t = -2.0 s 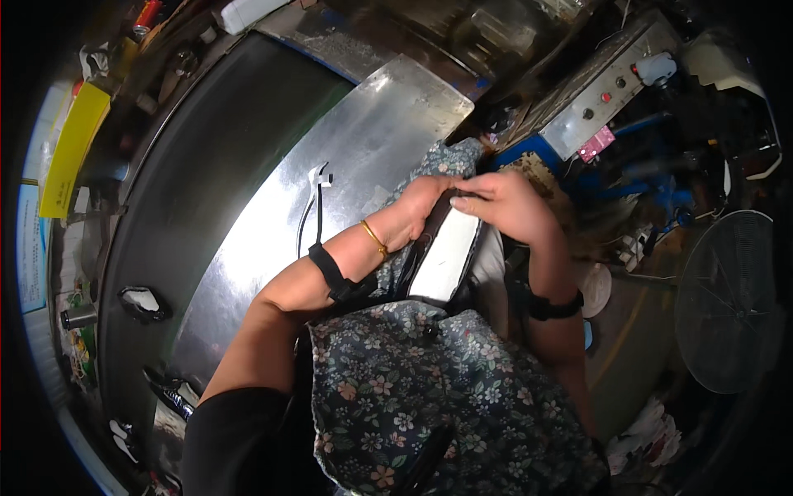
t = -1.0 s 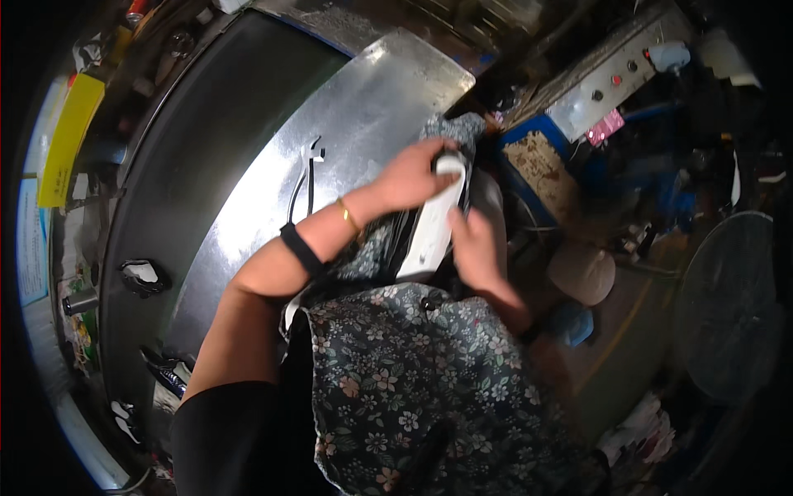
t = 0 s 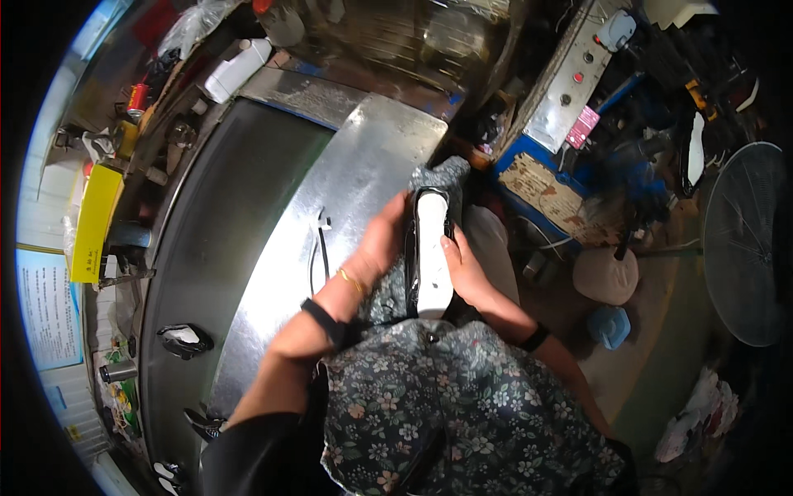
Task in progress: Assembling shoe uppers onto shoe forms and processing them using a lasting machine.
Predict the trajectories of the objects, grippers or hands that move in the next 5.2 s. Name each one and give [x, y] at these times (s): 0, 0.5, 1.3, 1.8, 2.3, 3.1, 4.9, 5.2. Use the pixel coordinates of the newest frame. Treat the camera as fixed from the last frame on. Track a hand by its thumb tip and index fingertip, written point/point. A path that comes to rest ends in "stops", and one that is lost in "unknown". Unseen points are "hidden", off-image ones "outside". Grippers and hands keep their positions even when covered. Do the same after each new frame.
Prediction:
black loafer on a last: [430, 253] [407, 252] [326, 218] [335, 225] [326, 219] [522, 126] [730, 144] [735, 128]
black loafer on a last: [690, 151] [690, 151] [706, 145] [428, 275] [424, 249] [408, 61] stops
left hand: [409, 200]/[419, 197] [403, 271]/[380, 242] [360, 259]/[340, 232] [414, 216]/[412, 223] [328, 242]/[299, 219] [423, 243]/[425, 194] unknown
right hand: [440, 241]/[449, 221] [417, 243]/[429, 214] [669, 164]/[693, 149] [461, 267]/[448, 221] [480, 244]/[450, 238] [528, 187]/[530, 141] [672, 152]/[691, 138] [678, 135]/[693, 123]

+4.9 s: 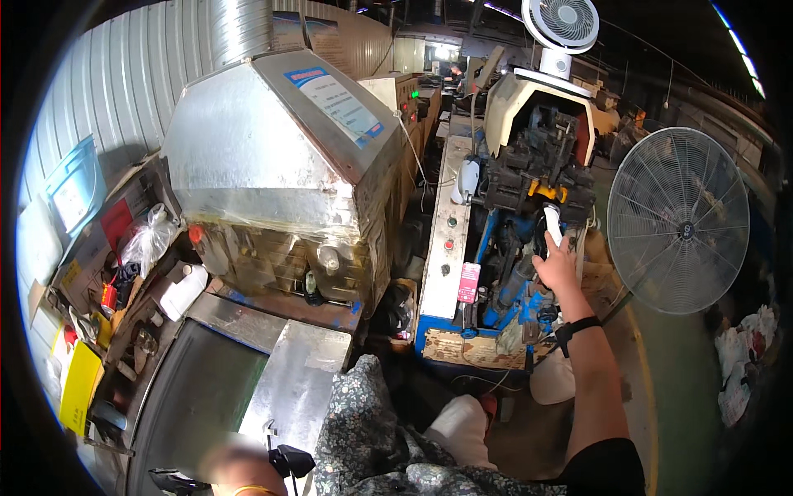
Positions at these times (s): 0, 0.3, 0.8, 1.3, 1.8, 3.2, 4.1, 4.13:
black loafer on a last: [549, 232] [549, 213] [533, 216] [514, 216] stops
black loafer on a last: [177, 481] [177, 481] [177, 481] [177, 470] [335, 436] [364, 438] [340, 440] [339, 439]
right hand: [536, 259]/[549, 233] [537, 241]/[548, 218] [544, 206]/[548, 189] [441, 401]/[438, 397] [346, 395]/[344, 372] [376, 427]/[386, 411] [351, 428]/[361, 404] [350, 427]/[361, 403]

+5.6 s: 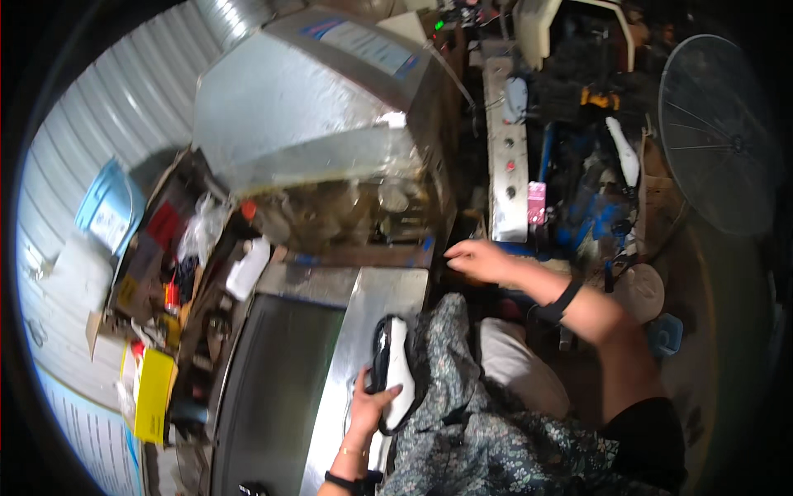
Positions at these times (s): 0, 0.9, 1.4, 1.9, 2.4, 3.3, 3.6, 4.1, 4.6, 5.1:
black loafer on a last: [618, 153] [446, 360] [486, 345] [369, 234] stops
black loafer on a last: [393, 372] [375, 354] [375, 354] [375, 354] [375, 354] [579, 188] [615, 131] stops
metal lasting pliers: [354, 400] [354, 400] [302, 385] [305, 425] [341, 431] [360, 416] stops
left hand: [398, 389]/[375, 369] [418, 332]/[427, 333] [324, 390]/[291, 379] [308, 437]/[299, 432] [350, 446]/[323, 436] [461, 397]/[456, 368] [460, 387]/[457, 371] [461, 385]/[458, 370] [469, 376]/[467, 362] [473, 376]/[471, 362]
right hand: [449, 264]/[447, 257] [489, 344]/[489, 295] [520, 328]/[502, 326] [376, 274]/[374, 264] [481, 327]/[478, 325] [593, 237]/[600, 191] [623, 167]/[621, 132] [622, 171]/[618, 134] [629, 165]/[625, 132] [630, 170]/[629, 139]

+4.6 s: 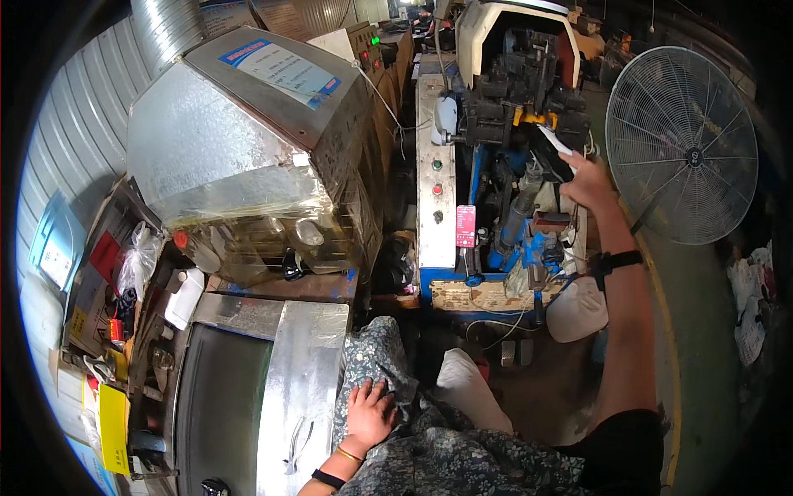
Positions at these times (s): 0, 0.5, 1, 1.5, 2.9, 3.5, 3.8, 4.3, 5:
black loafer on a last: [551, 154] [554, 155] [550, 153] [542, 165] hidden [540, 142] stops
black loafer on a last: [214, 487] [214, 487] [214, 487] [214, 487] [220, 482] [263, 429] [334, 450] [355, 430] [365, 423]
left hand: [395, 410]/[392, 396] [399, 410]/[396, 396] [412, 411]/[410, 396] [409, 412]/[407, 397] outside [273, 453]/[299, 452] [319, 380]/[348, 385] [369, 398]/[344, 367] [358, 391]/[346, 373]
right hand: [565, 191]/[563, 154] [567, 195]/[568, 161] [569, 193]/[567, 155] [534, 203]/[542, 180] [491, 309]/[489, 300] [295, 405]/[277, 369] [333, 434]/[327, 406] [354, 393]/[346, 379] [386, 382]/[379, 399]

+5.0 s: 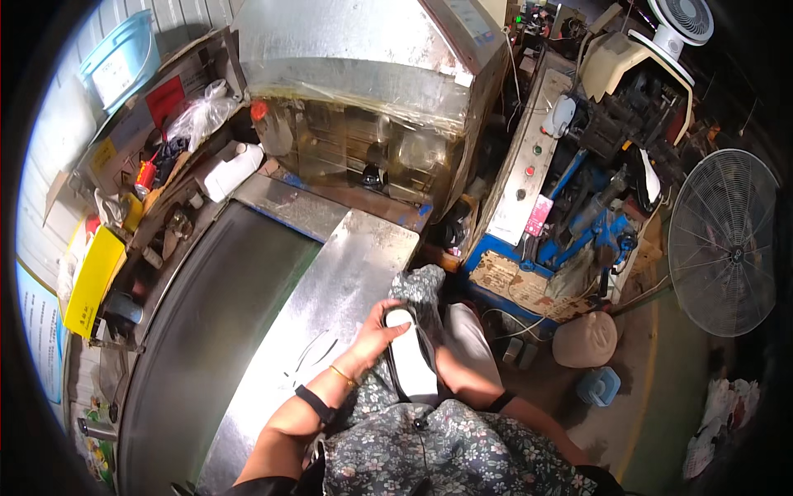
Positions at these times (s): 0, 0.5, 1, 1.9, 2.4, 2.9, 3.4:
black loafer on a last: [643, 176] [643, 176] [643, 176] [643, 176] [643, 176] [636, 195] [396, 327]
black loafer on a last: [410, 356] [411, 353] [377, 351] [389, 348] [360, 318] [343, 305] [343, 305]
left hand: [407, 322]/[399, 300] [412, 322]/[407, 300] [374, 312]/[363, 319] [390, 310]/[374, 306] [359, 341]/[345, 314] [385, 356]/[379, 335] [393, 303]/[390, 297]
right hand: [433, 324]/[414, 339] [417, 339]/[426, 326] [385, 338]/[407, 314] [394, 279]/[388, 287] [467, 231]/[464, 229] [622, 226]/[642, 206] [454, 334]/[436, 302]

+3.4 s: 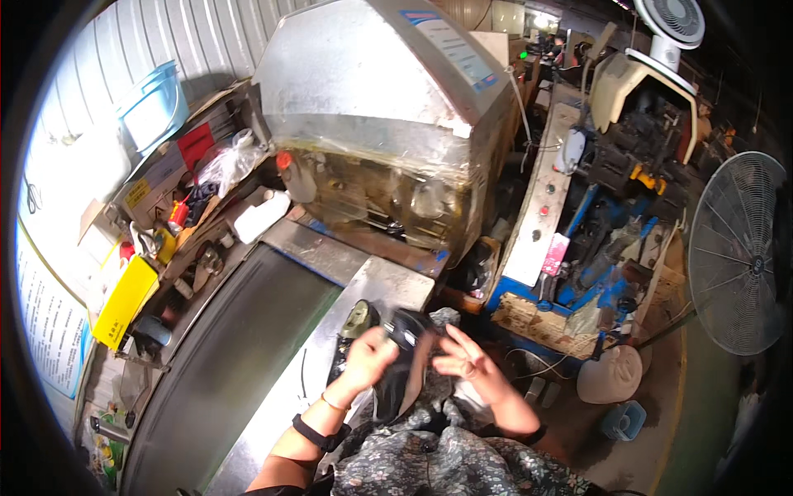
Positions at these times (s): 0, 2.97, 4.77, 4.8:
black loafer on a last: [401, 366] [413, 241] stops
black loafer on a last: hidden outside [412, 397] [413, 392]
left hand: [399, 344]/[399, 338] outside [417, 350]/[411, 336] [416, 348]/[410, 334]

